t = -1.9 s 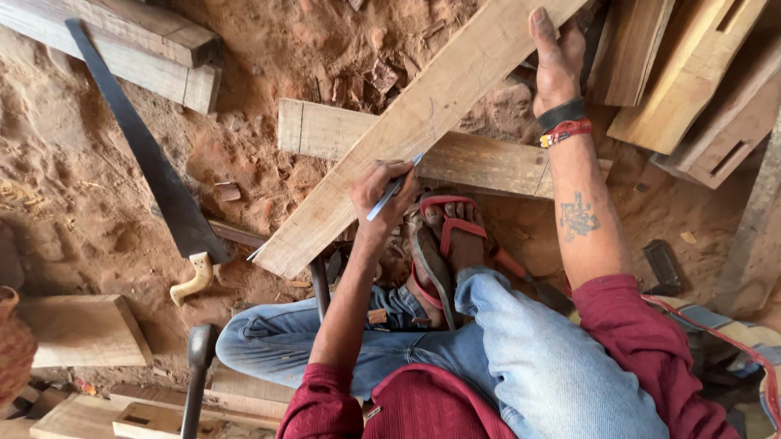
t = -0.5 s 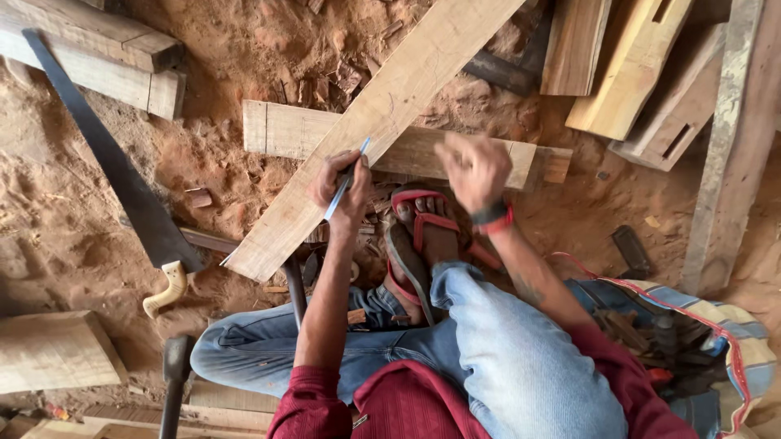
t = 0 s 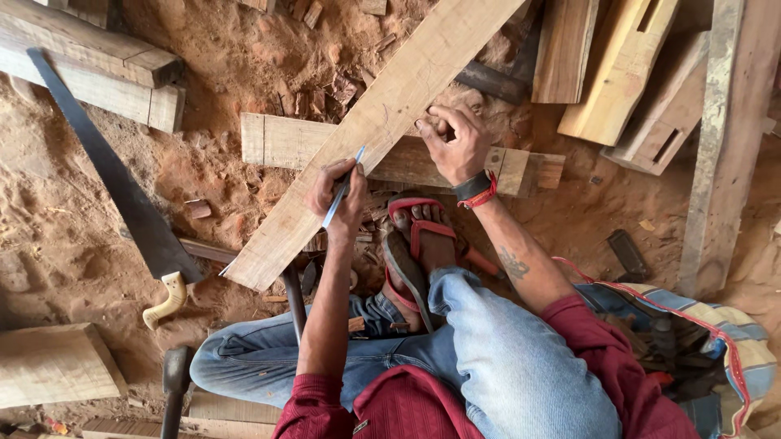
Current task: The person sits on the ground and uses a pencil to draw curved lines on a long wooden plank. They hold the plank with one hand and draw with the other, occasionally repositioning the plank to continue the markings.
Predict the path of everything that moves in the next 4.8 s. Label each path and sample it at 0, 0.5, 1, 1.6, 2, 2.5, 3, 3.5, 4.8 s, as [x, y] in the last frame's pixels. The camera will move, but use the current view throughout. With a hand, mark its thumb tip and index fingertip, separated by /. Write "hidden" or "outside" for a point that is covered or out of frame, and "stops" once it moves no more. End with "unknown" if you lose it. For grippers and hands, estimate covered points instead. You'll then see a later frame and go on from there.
blue pencil: [343, 188] [343, 190] [346, 191] [374, 185] [369, 186] [286, 226] [243, 221] [249, 222] [250, 215]
left hand: [355, 168]/[350, 165] [356, 169]/[350, 167] [357, 174]/[352, 168] [389, 169]/[383, 164] [385, 171]/[379, 167] [286, 208]/[293, 199] [230, 205]/[230, 199] [238, 199]/[233, 198] [241, 191]/[240, 188]
right hand: [424, 121]/[433, 110] [485, 124]/[490, 123] [472, 82]/[480, 72] [422, 147]/[431, 138] [417, 152]/[426, 143] [422, 138]/[425, 131] outside [374, 381]/[310, 327] unknown

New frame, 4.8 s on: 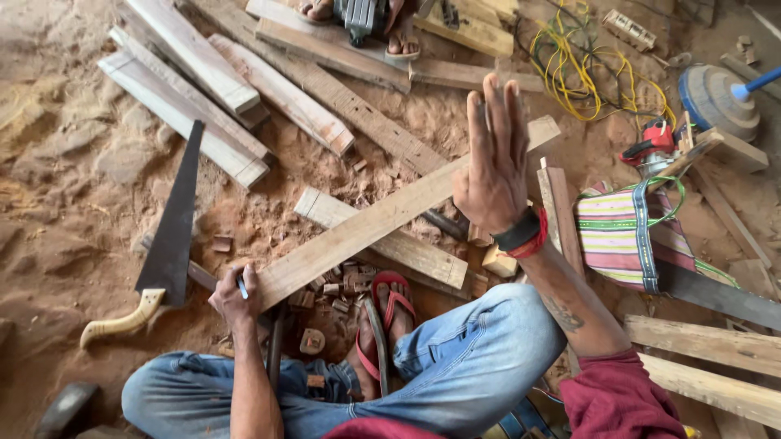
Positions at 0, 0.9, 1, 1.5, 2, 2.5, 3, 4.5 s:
right hand: [480, 156]/[480, 89] [408, 259]/[384, 221] [408, 257]/[385, 217] [410, 251]/[387, 219] [411, 251]/[389, 216] [413, 248]/[392, 212] stops

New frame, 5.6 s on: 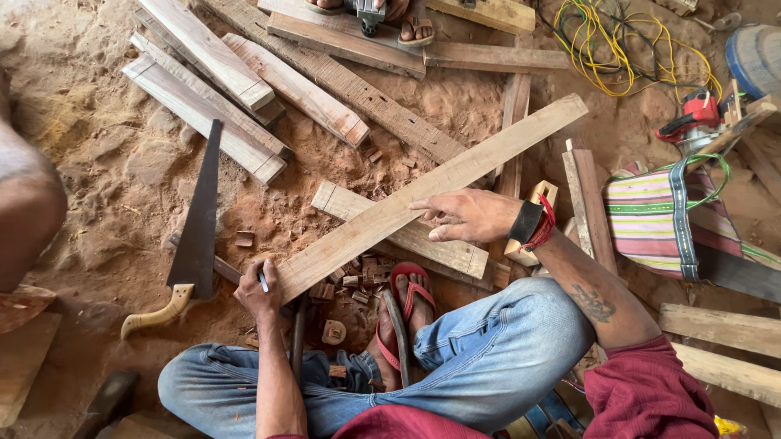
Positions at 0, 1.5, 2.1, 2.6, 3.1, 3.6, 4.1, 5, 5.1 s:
right hand: [432, 239]/[410, 202] [434, 241]/[411, 202] [432, 236]/[413, 202] [430, 212]/[407, 191] [431, 213]/[407, 209] [431, 213]/[407, 172] [440, 223]/[410, 193] [439, 179]/[450, 156] [450, 174]/[469, 152]

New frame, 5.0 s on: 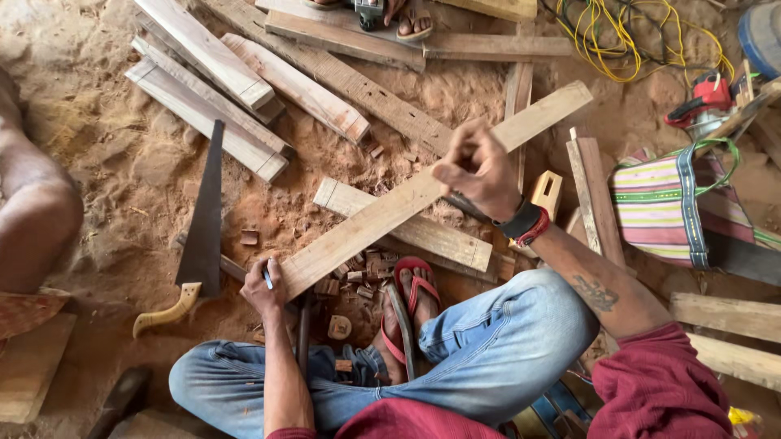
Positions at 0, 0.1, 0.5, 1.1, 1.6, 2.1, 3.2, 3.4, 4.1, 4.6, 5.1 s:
right hand: [433, 172]/[444, 149] [444, 167]/[462, 145] [429, 244]/[418, 220] [427, 242]/[406, 203] [432, 243]/[411, 209] [436, 244]/[411, 210] [435, 240]/[412, 205] [436, 240]/[413, 205] [435, 230]/[415, 204] [444, 181]/[439, 139] [470, 174]/[461, 186]

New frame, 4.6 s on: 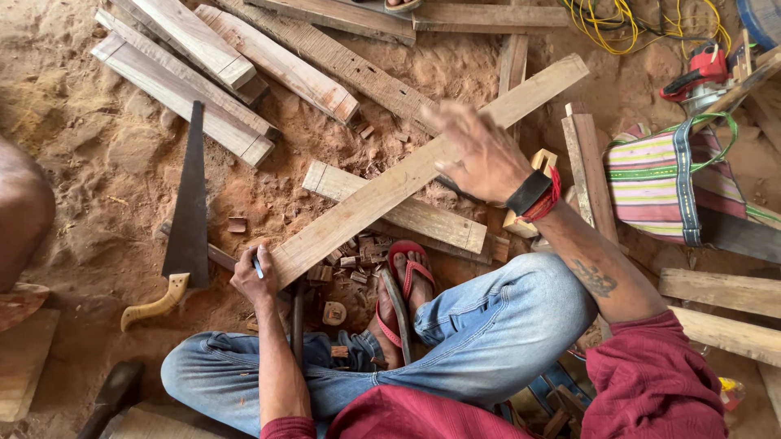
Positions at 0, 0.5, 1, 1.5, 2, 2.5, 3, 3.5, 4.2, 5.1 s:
blue pencil: [257, 266] [259, 264] [258, 263] [256, 264] [257, 265] [256, 265] [256, 264] [270, 241] [392, 175] [388, 192]
left hand: [260, 242]/[258, 241] [261, 240]/[258, 240] [261, 238]/[257, 239] [260, 240]/[257, 241] [259, 239]/[256, 240] [259, 240]/[256, 240] [259, 240]/[255, 239] [281, 222]/[275, 217] [406, 162]/[407, 162] [402, 175]/[401, 169]
right hand: [436, 161]/[430, 116] [464, 153]/[453, 166] [452, 155]/[437, 167] [451, 156]/[435, 168] [430, 194]/[419, 187] [431, 208]/[417, 188] [421, 198]/[408, 187] [439, 191]/[425, 175] [434, 197]/[416, 163] [434, 205]/[413, 172]

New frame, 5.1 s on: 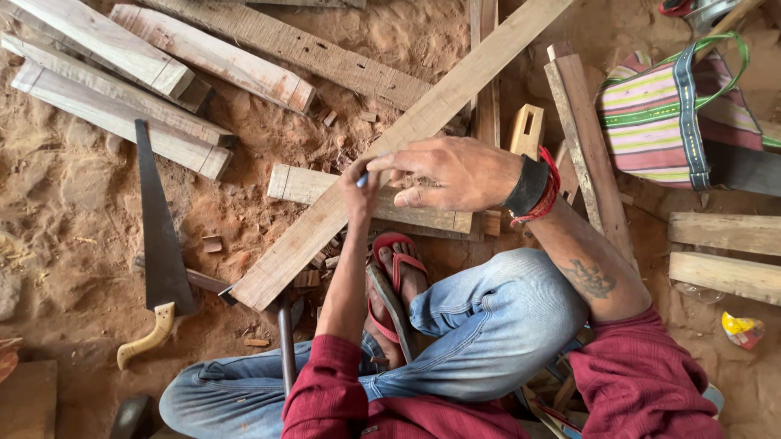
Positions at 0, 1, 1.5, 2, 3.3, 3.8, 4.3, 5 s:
blue pencil: [365, 177] [352, 176] [346, 185] [337, 195] [374, 173] [379, 179] [381, 179] [346, 188]
left hand: [376, 156]/[375, 150] [360, 161]/[359, 157] [353, 170]/[351, 164] [344, 176]/[346, 172] [388, 156]/[389, 154] [384, 162]/[386, 158] [386, 171]/[386, 165] [348, 174]/[346, 168]
right hand: [400, 203]/[372, 167] [403, 198]/[376, 157] [404, 198]/[380, 156] [406, 195]/[379, 153] [402, 196]/[373, 152] [405, 190]/[375, 149] [407, 189]/[379, 150] [410, 181]/[386, 140]

